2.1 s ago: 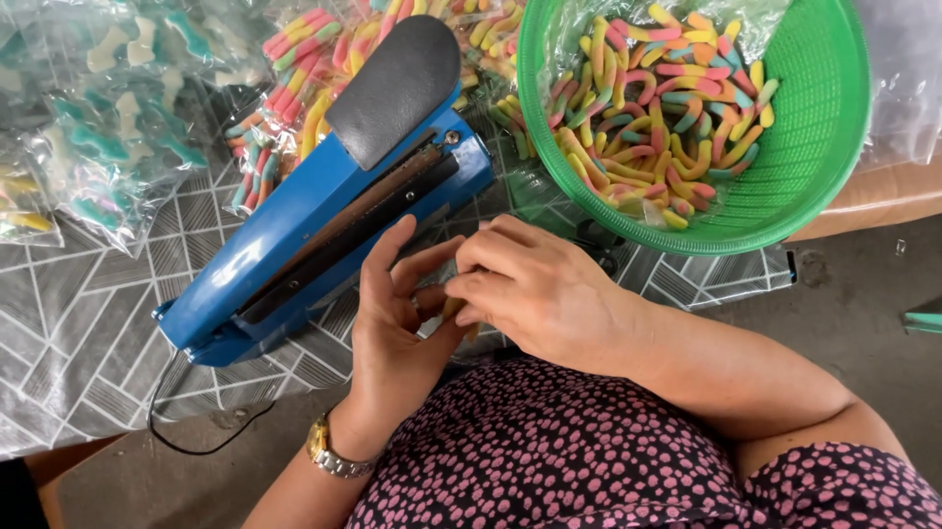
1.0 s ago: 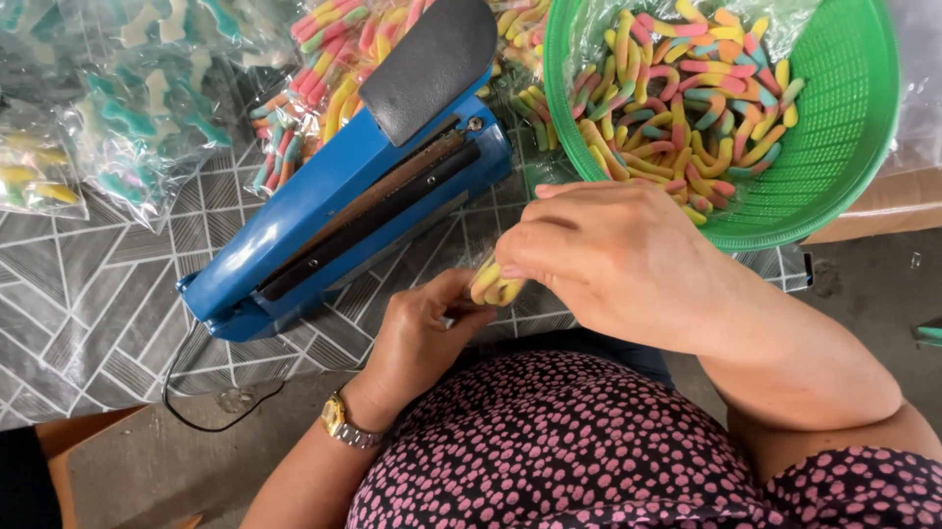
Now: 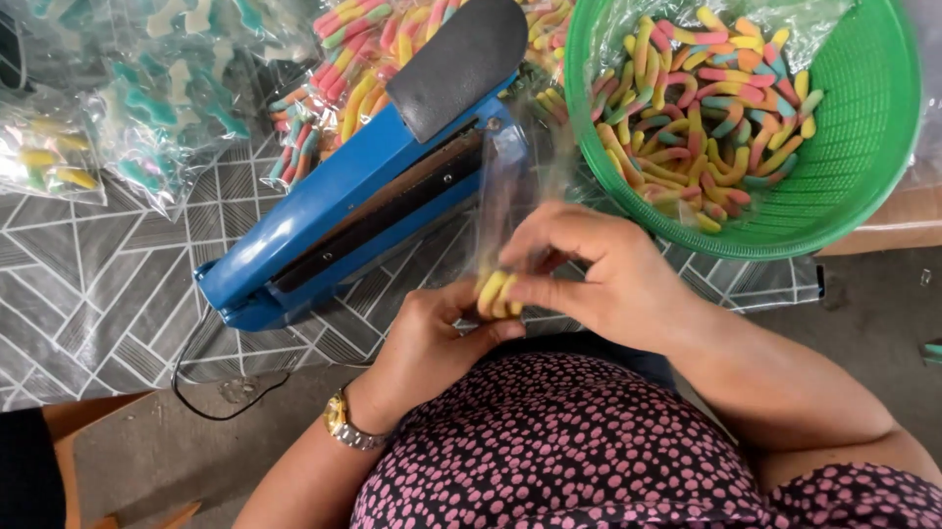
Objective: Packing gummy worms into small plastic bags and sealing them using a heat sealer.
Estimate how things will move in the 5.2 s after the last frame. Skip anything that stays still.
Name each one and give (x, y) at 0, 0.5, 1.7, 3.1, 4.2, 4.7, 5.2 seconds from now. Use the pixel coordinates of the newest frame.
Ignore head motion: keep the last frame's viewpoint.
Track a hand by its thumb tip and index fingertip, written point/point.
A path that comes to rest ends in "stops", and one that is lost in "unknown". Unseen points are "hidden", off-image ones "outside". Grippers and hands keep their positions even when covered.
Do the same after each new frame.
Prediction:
small clear plastic bag with gummy worms: (500, 282) (504, 284) (383, 265) (404, 282) (367, 267) stops
left hand: (522, 331)/(516, 306) (513, 288)/(503, 275) (411, 294)/(413, 274) (429, 299)/(417, 284) (382, 276)/(398, 277) (373, 274)/(391, 281) (374, 272)/(392, 271)
right hand: (516, 290)/(512, 253) (505, 256)/(509, 250) (395, 265)/(353, 207) (381, 258)/(391, 240) (360, 283)/(327, 219) unknown

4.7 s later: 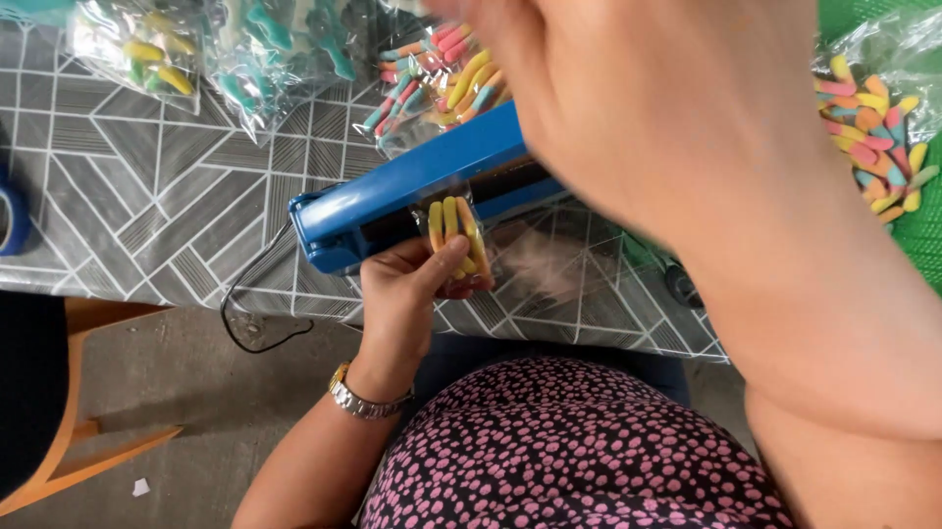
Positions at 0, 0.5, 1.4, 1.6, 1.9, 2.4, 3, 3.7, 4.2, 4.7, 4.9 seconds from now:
left hand: (464, 241)/(474, 253) (465, 239)/(477, 243) (466, 237)/(475, 235) (477, 245)/(487, 253) (479, 250)/(491, 258) (484, 260)/(502, 259) (480, 254)/(498, 265) (480, 253)/(498, 257) (482, 255)/(499, 255) stops

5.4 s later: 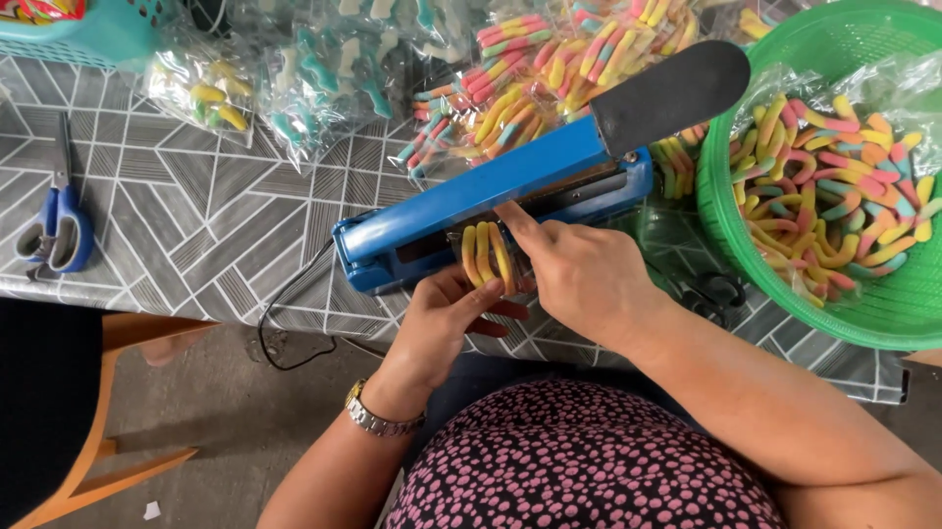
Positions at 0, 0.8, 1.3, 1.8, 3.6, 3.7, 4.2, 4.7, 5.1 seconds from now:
left hand: (504, 275)/(506, 275) (500, 277)/(506, 276) (498, 264)/(501, 248) (497, 254)/(500, 236) (492, 273)/(510, 271) (494, 272)/(511, 269) (495, 273)/(508, 264) (498, 274)/(511, 263) (502, 277)/(511, 264)
right hand: (539, 239)/(501, 206) (523, 250)/(494, 219) (544, 239)/(530, 220) (536, 246)/(528, 222) (493, 77)/(548, 68) (499, 80)/(550, 72) (511, 89)/(541, 66) (513, 100)/(532, 84) (530, 100)/(525, 65)

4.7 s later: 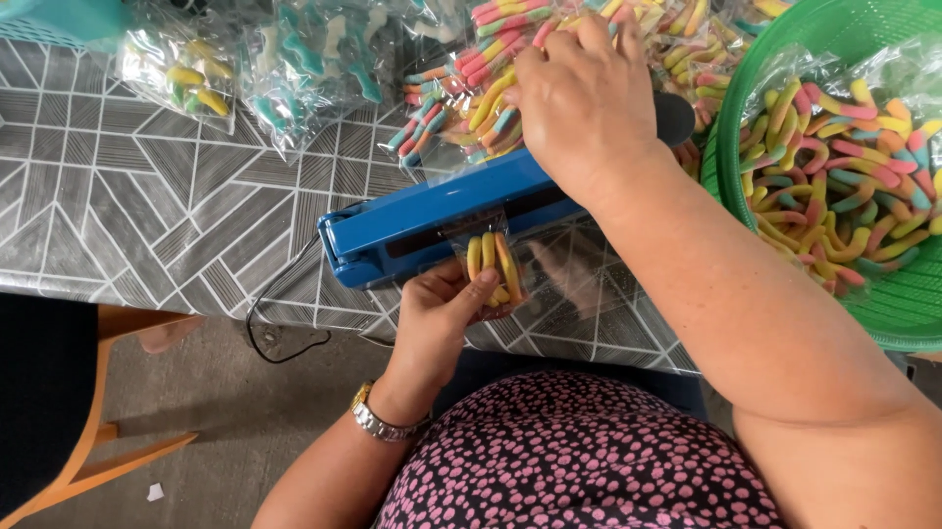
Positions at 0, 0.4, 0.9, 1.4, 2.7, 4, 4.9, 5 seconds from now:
small clear plastic bag with gummy worms: (492, 264) (492, 263) (491, 262) (490, 263) (487, 264) (492, 263) (505, 261) (515, 268)
left hand: (493, 271)/(507, 258) (497, 274)/(507, 260) (495, 273)/(507, 262) (497, 275)/(507, 259) (486, 272)/(501, 254) (494, 255)/(499, 220) (510, 285)/(478, 203) (515, 293)/(481, 208)
right hand: (511, 85)/(532, 67) (529, 85)/(524, 47) (529, 86)/(528, 50) (531, 89)/(528, 44) (569, 200)/(531, 202) (548, 234)/(539, 222) (555, 229)/(533, 226) (550, 231)/(527, 231)

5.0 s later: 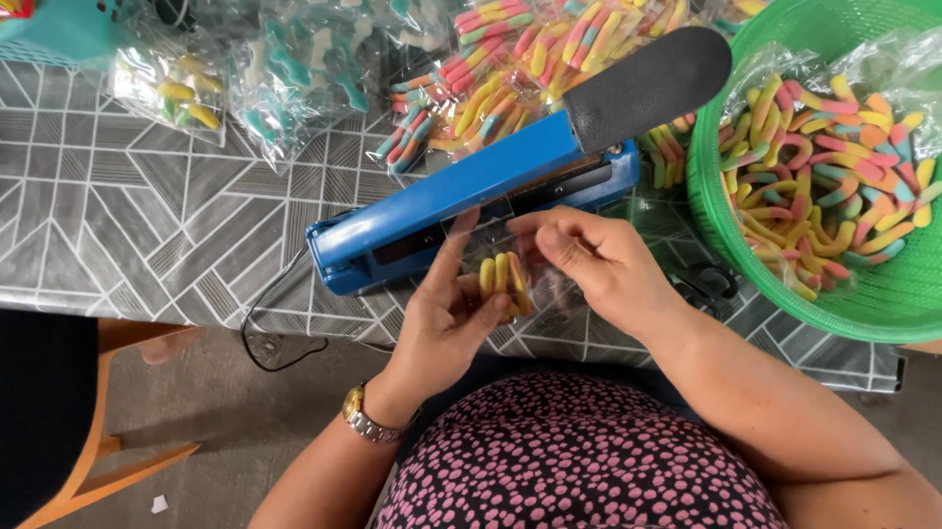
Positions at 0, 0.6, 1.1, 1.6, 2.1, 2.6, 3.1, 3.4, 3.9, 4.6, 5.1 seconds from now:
small clear plastic bag with gummy worms: (500, 273) (521, 292) (528, 300) (538, 291) (544, 302) (546, 307) (542, 282) (541, 276) (602, 268) stops
left hand: (502, 297)/(467, 214) (520, 275)/(518, 268) (530, 285)/(526, 283) (508, 252)/(512, 237) (529, 277)/(517, 250) (523, 278)/(514, 251) (534, 289)/(524, 262) (536, 262)/(537, 246) (609, 282)/(598, 256) (584, 254)/(590, 250) (584, 259)/(591, 247)
right hand: (533, 235)/(511, 237) (522, 277)/(522, 282) (531, 292)/(532, 289) (544, 283)/(547, 282) (551, 291)/(551, 291) (555, 298)/(555, 300) (544, 290)/(545, 281) (536, 303)/(533, 287) (614, 239)/(625, 232) (811, 179)/(758, 157) (793, 179)/(772, 185)

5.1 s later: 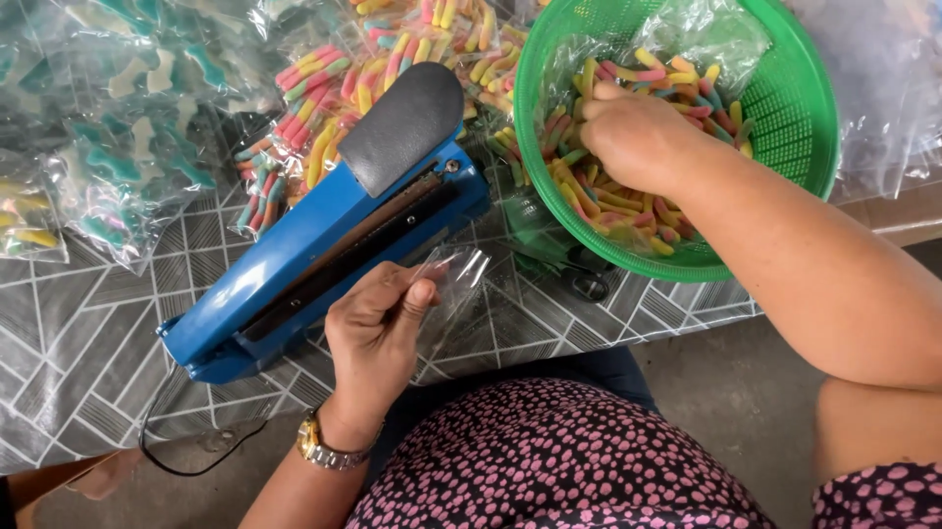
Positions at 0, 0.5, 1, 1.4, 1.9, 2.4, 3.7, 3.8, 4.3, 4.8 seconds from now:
small bunch of gummy worms: hidden hidden (623, 162) (576, 202) (488, 241) (487, 239) (480, 240) (481, 239) (477, 256) (463, 244)
left hand: (431, 286)/(441, 271) (430, 278)/(441, 279) (424, 289)/(438, 289) (426, 289)/(441, 276) (423, 303)/(442, 274) (424, 305)/(433, 270) (420, 299)/(424, 262) (417, 294)/(423, 261) (423, 297)/(429, 259) (410, 287)/(422, 261)
right hand: (632, 148)/(618, 158) (606, 186)/(579, 146) (619, 177)/(605, 156) (574, 205)/(571, 168) (494, 240)/(479, 219) (491, 247)/(481, 223) (482, 247)/(477, 221) (481, 246)/(482, 228) (473, 268)/(463, 248) (462, 261)/(465, 241)

